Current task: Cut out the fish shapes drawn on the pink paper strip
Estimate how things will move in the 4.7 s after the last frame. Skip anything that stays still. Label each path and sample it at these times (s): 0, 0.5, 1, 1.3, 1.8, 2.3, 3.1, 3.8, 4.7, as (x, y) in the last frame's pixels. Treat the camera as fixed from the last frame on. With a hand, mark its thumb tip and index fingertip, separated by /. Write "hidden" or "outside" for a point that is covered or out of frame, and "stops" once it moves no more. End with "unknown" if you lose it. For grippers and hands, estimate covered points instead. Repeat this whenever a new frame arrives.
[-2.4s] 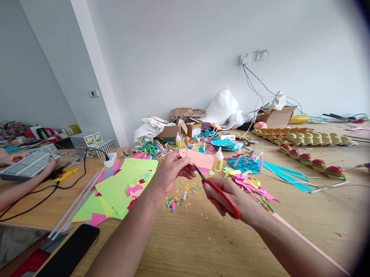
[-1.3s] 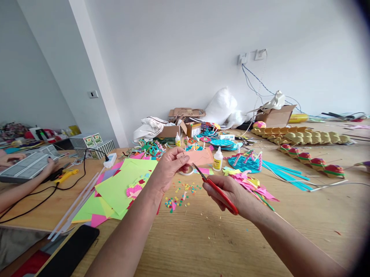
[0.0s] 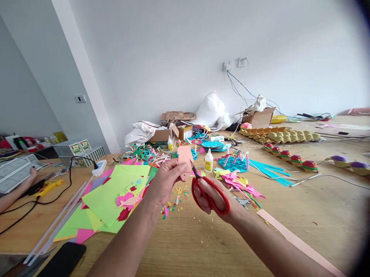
pink paper piece with drawn fish: (185, 160) (183, 164) (182, 164) (183, 164) (183, 163) (184, 164) (185, 165) (184, 165) (184, 168)
left hand: (190, 164)/(185, 176) (193, 166)/(188, 171) (189, 165)/(188, 170) (191, 165)/(188, 171) (192, 165)/(187, 173) (191, 164)/(187, 173) (193, 165)/(188, 174) (193, 165)/(186, 176) (189, 164)/(189, 168)

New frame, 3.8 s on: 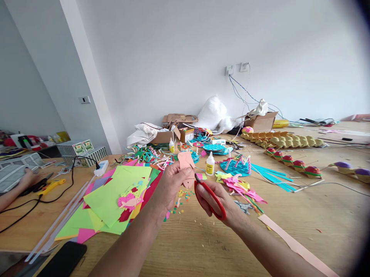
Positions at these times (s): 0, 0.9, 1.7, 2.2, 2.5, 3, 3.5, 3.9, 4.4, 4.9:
pink paper piece with drawn fish: (187, 168) (187, 170) (186, 173) (185, 173) (185, 173) (185, 173) (185, 174) stops
left hand: (195, 168)/(189, 178) (191, 167)/(192, 171) (190, 167)/(189, 173) (188, 167)/(187, 173) (188, 167)/(189, 173) (188, 166)/(187, 173) (188, 167)/(190, 173) (188, 166)/(188, 173) (190, 168)/(188, 175) (187, 165)/(186, 173)
right hand: (194, 182)/(201, 200) (194, 184)/(202, 201) (194, 184)/(203, 201) (193, 185)/(202, 201) (192, 187)/(202, 201) (192, 185)/(202, 201) (193, 185)/(202, 202) (191, 186)/(203, 201) (191, 188)/(204, 201) (189, 189)/(204, 201)

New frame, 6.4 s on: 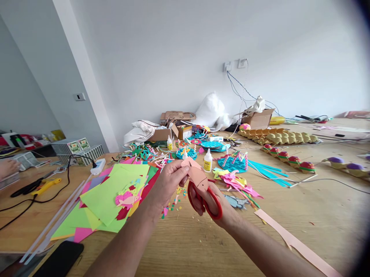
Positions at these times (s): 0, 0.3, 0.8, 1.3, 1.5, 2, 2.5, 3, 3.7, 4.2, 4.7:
red-handled scissors: (202, 197) (203, 196) (204, 197) (203, 198) (203, 198) (203, 199) (205, 200) (208, 199) (212, 198) (215, 201) (219, 206)
pink paper piece with drawn fish: (196, 174) (198, 173) (199, 173) (199, 174) (199, 175) (199, 178) (198, 179) (197, 184) (196, 189) (195, 198) (192, 206)
left hand: (190, 167)/(188, 177) (191, 167)/(187, 179) (191, 167)/(189, 177) (189, 164)/(189, 176) (189, 166)/(187, 177) (189, 168)/(189, 177) (189, 166)/(186, 177) (190, 167)/(188, 178) (191, 168)/(191, 181) (195, 177)/(187, 186) (196, 185)/(187, 193)
right hand: (194, 183)/(194, 199) (196, 182)/(195, 200) (195, 182)/(198, 202) (192, 181)/(199, 205) (191, 183)/(200, 207) (189, 184)/(199, 205) (189, 187)/(198, 202) (191, 184)/(199, 205) (191, 192)/(199, 202) (199, 193)/(207, 209) (201, 200)/(220, 216)

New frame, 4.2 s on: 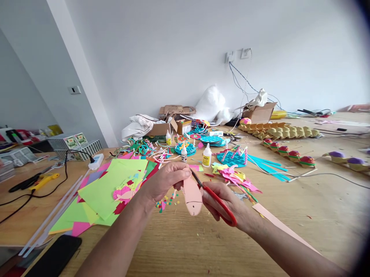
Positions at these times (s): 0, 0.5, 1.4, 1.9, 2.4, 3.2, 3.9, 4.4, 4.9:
red-handled scissors: (213, 197) (217, 202) (217, 194) (201, 183) (197, 190) (201, 190) (202, 191) stops
pink paper piece with drawn fish: (193, 194) (189, 202) (182, 183) (174, 158) (168, 160) (173, 164) (174, 161) stops
left hand: (192, 173)/(184, 182) (194, 181)/(184, 188) (185, 161)/(187, 172) (192, 158)/(187, 160) (185, 159)/(181, 165) (190, 161)/(189, 166) (190, 161)/(191, 166) (191, 161)/(191, 163) (189, 161)/(191, 162)
right hand: (197, 190)/(205, 205) (198, 196)/(218, 212) (200, 188)/(215, 204) (189, 171)/(192, 189) (183, 177)/(189, 195) (186, 180)/(192, 195) (187, 181)/(196, 196) stops

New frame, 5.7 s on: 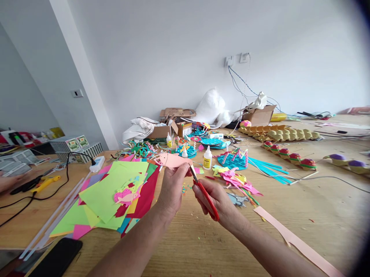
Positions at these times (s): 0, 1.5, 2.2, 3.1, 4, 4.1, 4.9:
pink paper piece with drawn fish: (175, 160) (179, 185) (187, 187) (188, 186) (186, 188) (184, 188) (184, 190)
left hand: (190, 164)/(192, 164) (191, 170)/(190, 175) (193, 169)/(190, 178) (196, 168)/(193, 176) (193, 170)/(188, 178) stops
right hand: (189, 186)/(198, 199) (194, 188)/(204, 206) stops

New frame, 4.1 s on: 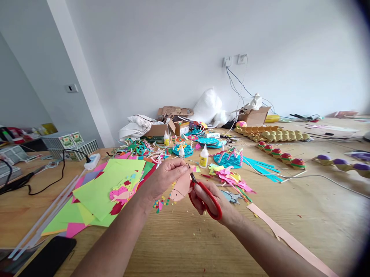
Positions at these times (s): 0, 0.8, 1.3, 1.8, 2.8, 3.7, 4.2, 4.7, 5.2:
red-handled scissors: (203, 195) (204, 195) (204, 199) (201, 199) (209, 197) (218, 201) (220, 202) stops
pink paper piece with drawn fish: (182, 185) (181, 188) (174, 189) (166, 190) (178, 189) (182, 196) (181, 198) (179, 199) (177, 200)
left hand: (190, 167)/(185, 176) (191, 169)/(185, 178) (188, 173)/(180, 180) (183, 177)/(177, 183) (191, 171)/(185, 179) (195, 178)/(191, 186) (195, 181)/(190, 187) (195, 183)/(188, 189) (195, 188)/(186, 193)
right hand: (192, 184)/(196, 201) (192, 183)/(198, 201) (189, 188)/(198, 205) (185, 193)/(198, 205) (194, 188)/(204, 203) (200, 195)/(215, 210) (202, 199)/(215, 211) (202, 202)/(219, 214) (204, 202)/(221, 212)

